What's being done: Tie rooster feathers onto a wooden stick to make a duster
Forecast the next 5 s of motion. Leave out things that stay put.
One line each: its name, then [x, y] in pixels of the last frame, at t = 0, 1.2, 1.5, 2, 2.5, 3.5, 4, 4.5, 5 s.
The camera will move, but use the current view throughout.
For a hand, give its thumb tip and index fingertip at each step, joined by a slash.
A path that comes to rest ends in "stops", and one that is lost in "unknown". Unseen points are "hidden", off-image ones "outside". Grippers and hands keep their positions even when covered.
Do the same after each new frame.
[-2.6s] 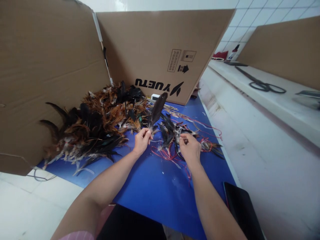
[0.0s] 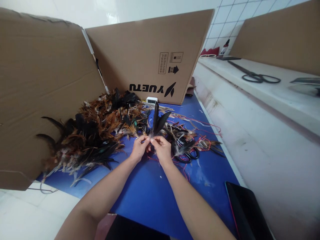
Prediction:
bunch of long dark feathers: [157, 119] [165, 124] [164, 124] [163, 122] [164, 122] [157, 120] stops
black feather with grey fluff: hidden hidden hidden hidden hidden hidden [180, 139] [181, 137] [184, 130]
right hand: [152, 139]/[153, 140] [154, 138]/[155, 141] [154, 138]/[154, 142] [154, 138]/[154, 142] [155, 138]/[155, 142] [170, 140]/[168, 138] [177, 150]/[180, 148] [180, 143]/[182, 137] [180, 139]/[186, 132]

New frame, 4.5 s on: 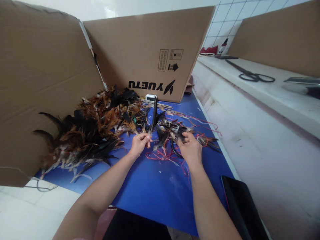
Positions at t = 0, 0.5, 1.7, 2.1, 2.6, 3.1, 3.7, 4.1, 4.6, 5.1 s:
bunch of long dark feathers: [154, 116] [155, 116] [156, 116] [161, 119] [165, 122] [166, 122] [170, 122] [173, 124] [173, 124] [161, 122]
black feather with grey fluff: [180, 133] [184, 127] [199, 129] [182, 132] [176, 133] [173, 135] [175, 134] hidden hidden hidden
left hand: [152, 136]/[151, 139] [152, 136]/[151, 139] [152, 136]/[152, 140] [154, 139]/[154, 143] [156, 141]/[157, 146] [157, 141]/[157, 146] [158, 141]/[157, 146] [158, 142]/[158, 146] [157, 143]/[158, 147] [154, 139]/[154, 144]
right hand: [179, 140]/[181, 134] [179, 135]/[185, 129] [188, 133]/[187, 132] [174, 135]/[176, 135] [169, 137]/[170, 137] [164, 139]/[165, 139] [164, 138]/[165, 140] [163, 138]/[163, 140] [162, 138]/[163, 141] [160, 143]/[159, 144]

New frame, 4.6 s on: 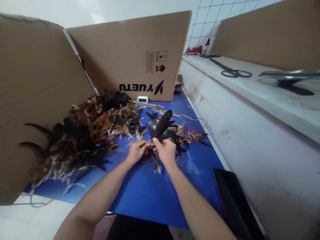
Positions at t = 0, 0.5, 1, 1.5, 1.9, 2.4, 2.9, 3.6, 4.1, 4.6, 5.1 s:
bunch of long dark feathers: [163, 124] [152, 122] [146, 120] [145, 120] [144, 120] [143, 120] [146, 121] [147, 122] [151, 124] [154, 127] [158, 126]
black feather with white base: [155, 161] [155, 161] [155, 161] [156, 152] [156, 146] [161, 140] [158, 138] [157, 138] [158, 139] hidden hidden
left hand: [150, 143]/[151, 147] [147, 140]/[147, 144] [144, 138]/[144, 141] [144, 138]/[144, 141] [144, 138]/[144, 141] [145, 138]/[144, 141] [146, 139]/[145, 141] [146, 139]/[145, 142] [147, 140]/[147, 145] [150, 142]/[149, 147] [151, 143]/[150, 148]
right hand: [154, 138]/[155, 141] [152, 143]/[152, 145] [153, 155]/[152, 151] unknown

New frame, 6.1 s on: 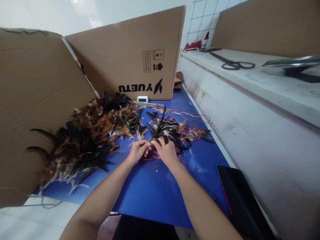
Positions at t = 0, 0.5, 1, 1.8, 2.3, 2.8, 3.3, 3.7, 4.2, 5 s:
bunch of long dark feathers: [161, 125] [161, 127] [160, 126] [156, 124] [156, 125] [156, 125] [146, 121] stops
thin red string: hidden hidden hidden hidden hidden hidden hidden [191, 122] [185, 120] [174, 115]
left hand: [152, 143]/[151, 148] [152, 143]/[151, 149] [152, 144]/[151, 149] [153, 146]/[153, 149] [153, 146]/[152, 151] [153, 144]/[152, 149] [148, 140]/[148, 144] [148, 139]/[149, 142] stops
right hand: [154, 141]/[153, 141] [153, 141]/[155, 142] [155, 139]/[155, 142] [154, 141]/[153, 145] [154, 141]/[153, 146] [153, 141]/[153, 143] [180, 124]/[179, 122] [193, 124]/[192, 123] [186, 122]/[187, 123] [174, 119]/[177, 119]

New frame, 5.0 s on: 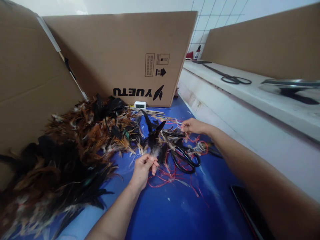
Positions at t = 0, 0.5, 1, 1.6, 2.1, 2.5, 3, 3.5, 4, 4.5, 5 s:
bunch of long dark feathers: [153, 135] [153, 135] [154, 136] [154, 136] [155, 136] [155, 137] [157, 140] [168, 145] [171, 148] [173, 147] [177, 148]
thin red string: [181, 127] [179, 122] [175, 122] [178, 122] [175, 127] [180, 134] [170, 160] [166, 169] stops
left hand: [156, 156]/[156, 161] [156, 156]/[157, 160] [156, 156]/[157, 161] [155, 156]/[157, 161] [156, 156]/[157, 161] [156, 158]/[158, 162] [159, 163]/[159, 166] [164, 168]/[164, 174] [165, 168]/[165, 174] [165, 168]/[162, 165] [165, 167]/[164, 169]
right hand: [181, 132]/[184, 132] [181, 125]/[180, 120] [180, 128]/[176, 123] [177, 126]/[176, 124] [175, 129]/[175, 131] [182, 134]/[183, 132] [172, 162]/[172, 161] [166, 167]/[166, 169] stops

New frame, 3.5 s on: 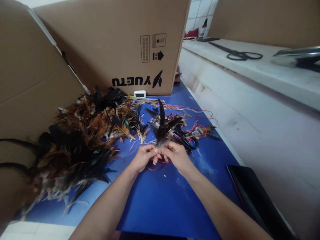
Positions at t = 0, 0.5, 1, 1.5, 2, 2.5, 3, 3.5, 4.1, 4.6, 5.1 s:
bunch of long dark feathers: [163, 128] [166, 131] [168, 130] [172, 131] [169, 133] [166, 134] [165, 135] [165, 135] [165, 135] stops
left hand: [159, 149]/[160, 154] [160, 149]/[161, 154] [160, 149]/[158, 147] [160, 148]/[160, 150] [159, 147]/[159, 149] [159, 148]/[160, 151] [160, 149]/[161, 151] [161, 152]/[163, 155] [161, 151]/[163, 152] [163, 152]/[162, 152] [164, 155]/[164, 155]
right hand: [160, 148]/[161, 150] [160, 148]/[162, 152] [160, 148]/[162, 152] [160, 146]/[163, 151] [163, 148]/[161, 146] [166, 148]/[160, 147] [166, 146]/[163, 149] [165, 146]/[161, 148] [165, 146]/[161, 148] [165, 147]/[161, 150] [167, 148]/[164, 150]

